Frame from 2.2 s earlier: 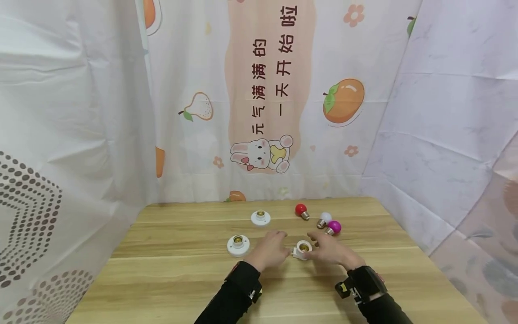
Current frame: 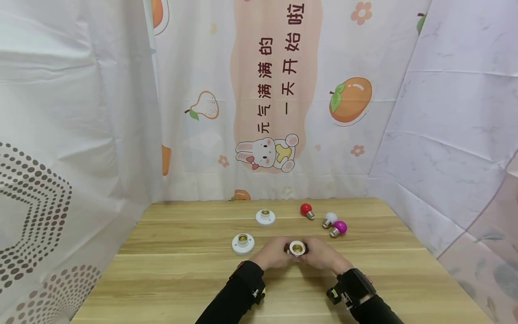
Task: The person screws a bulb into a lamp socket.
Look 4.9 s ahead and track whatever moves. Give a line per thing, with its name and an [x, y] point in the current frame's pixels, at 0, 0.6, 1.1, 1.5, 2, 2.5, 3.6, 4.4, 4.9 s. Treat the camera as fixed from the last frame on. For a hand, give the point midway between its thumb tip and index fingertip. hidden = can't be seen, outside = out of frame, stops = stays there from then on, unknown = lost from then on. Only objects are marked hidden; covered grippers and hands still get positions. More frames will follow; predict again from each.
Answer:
white plug-in lamp socket: [297, 248] [290, 242] [280, 235] [274, 231] [271, 229] [269, 227] [262, 225] stops
left hand: [304, 256] [296, 248] [289, 241] [282, 237] [277, 235] [275, 232] [267, 227] stops
right hand: [301, 257] [296, 249] [283, 243] [277, 239] [275, 237] [274, 235] [292, 221] [321, 217] [334, 225]

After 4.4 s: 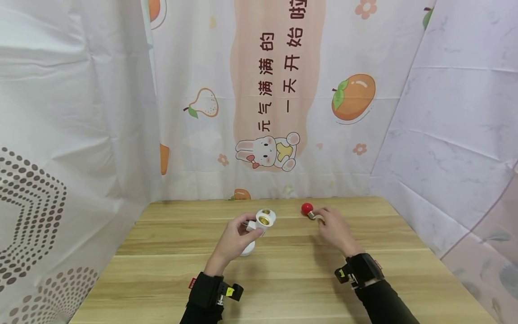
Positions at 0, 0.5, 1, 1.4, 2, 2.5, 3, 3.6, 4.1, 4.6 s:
purple light bulb: [342, 228] [342, 228] [342, 228] [338, 233] [336, 237] [325, 238] [319, 239] [310, 235] [302, 231] [295, 225]
right hand: [323, 217] [336, 225] [344, 230] [342, 238] [341, 240] [330, 242] [321, 242] [311, 236] [302, 231] [296, 226]

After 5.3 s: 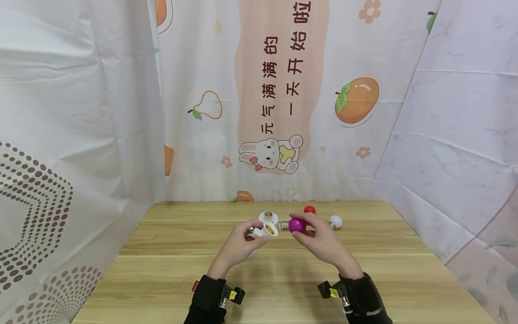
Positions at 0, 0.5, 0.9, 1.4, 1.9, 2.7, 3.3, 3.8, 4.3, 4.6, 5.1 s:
white plug-in lamp socket: [265, 231] [267, 234] [268, 236] [270, 238] [270, 239] [271, 240] [271, 241] stops
purple light bulb: [296, 225] [292, 229] [289, 232] stops
left hand: [272, 235] [276, 238] [278, 240] [280, 242] [281, 243] [281, 244] [281, 244] [281, 245] stops
right hand: [296, 227] [291, 231] [287, 233] stops

